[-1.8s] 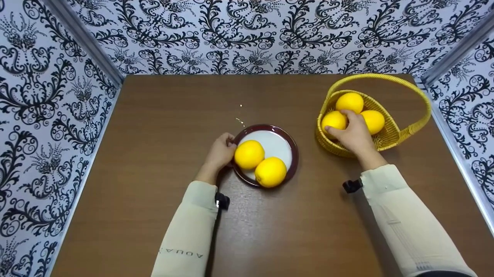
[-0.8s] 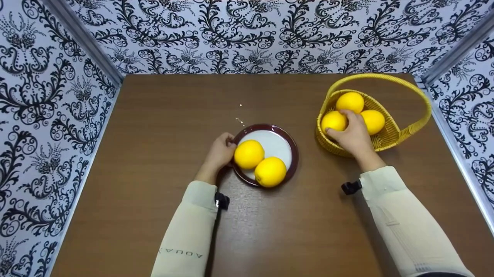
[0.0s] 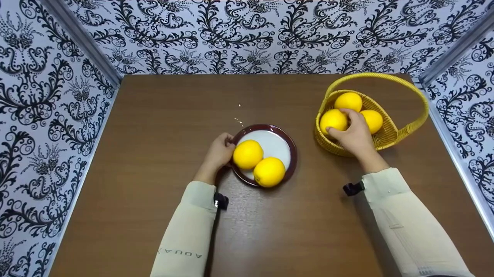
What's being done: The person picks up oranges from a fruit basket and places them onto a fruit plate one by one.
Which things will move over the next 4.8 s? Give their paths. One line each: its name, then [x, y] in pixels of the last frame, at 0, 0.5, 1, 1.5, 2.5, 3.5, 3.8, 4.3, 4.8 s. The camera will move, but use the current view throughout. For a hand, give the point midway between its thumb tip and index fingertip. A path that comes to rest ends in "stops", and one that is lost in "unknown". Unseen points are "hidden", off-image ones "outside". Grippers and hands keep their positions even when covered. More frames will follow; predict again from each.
orange: [333, 122] [334, 120] [330, 118] [318, 118] [290, 127] [275, 135] [272, 136] stops
right hand: [336, 121] [336, 119] [333, 117] [321, 117] [291, 127] [273, 134] [270, 135] stops

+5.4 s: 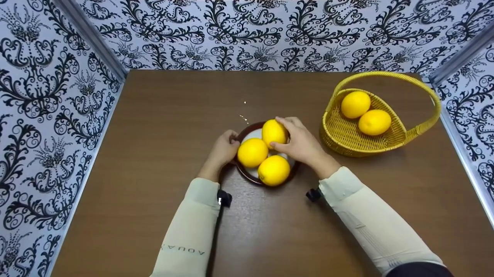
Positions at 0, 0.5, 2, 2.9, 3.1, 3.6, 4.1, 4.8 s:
right hand: [274, 133] [282, 131] [335, 115] [367, 114] [369, 115] [372, 116] [372, 120] [370, 123]

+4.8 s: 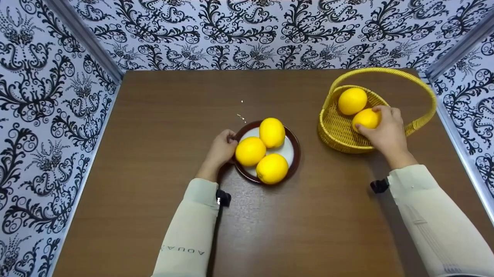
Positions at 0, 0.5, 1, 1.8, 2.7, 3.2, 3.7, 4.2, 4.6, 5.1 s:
orange: [367, 121] [366, 122] [364, 121] [352, 118] [332, 121] [318, 127] [306, 136] [298, 142] [294, 144] [290, 144]
right hand: [367, 119] [366, 121] [365, 120] [354, 118] [335, 123] [321, 129] [307, 140] [298, 146] [293, 148] [289, 149]

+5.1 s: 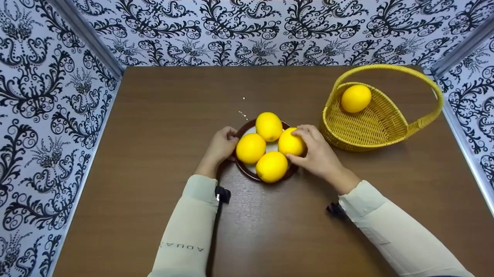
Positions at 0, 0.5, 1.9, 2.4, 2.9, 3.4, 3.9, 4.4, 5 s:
right hand: [292, 147] [291, 147] [312, 131] [326, 120] [339, 109] [352, 100] [360, 94] [362, 90] [360, 89]

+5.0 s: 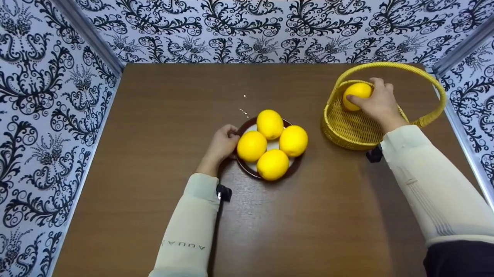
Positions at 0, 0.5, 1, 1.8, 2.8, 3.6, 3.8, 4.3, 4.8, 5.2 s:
orange: [357, 96] [357, 96] [357, 96] [358, 99] [353, 103] [336, 110] [330, 112] [309, 119] [293, 126] [283, 132]
right hand: [361, 87] [359, 91] [359, 92] [360, 94] [354, 101] [338, 109] [332, 112] [310, 119] [293, 126] [283, 132]

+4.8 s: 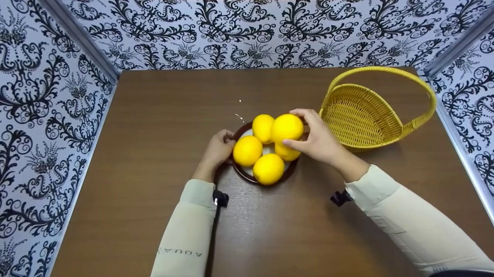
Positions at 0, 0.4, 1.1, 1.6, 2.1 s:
orange: [287, 130] [277, 136] [273, 139] stops
right hand: [288, 130] [278, 137] stops

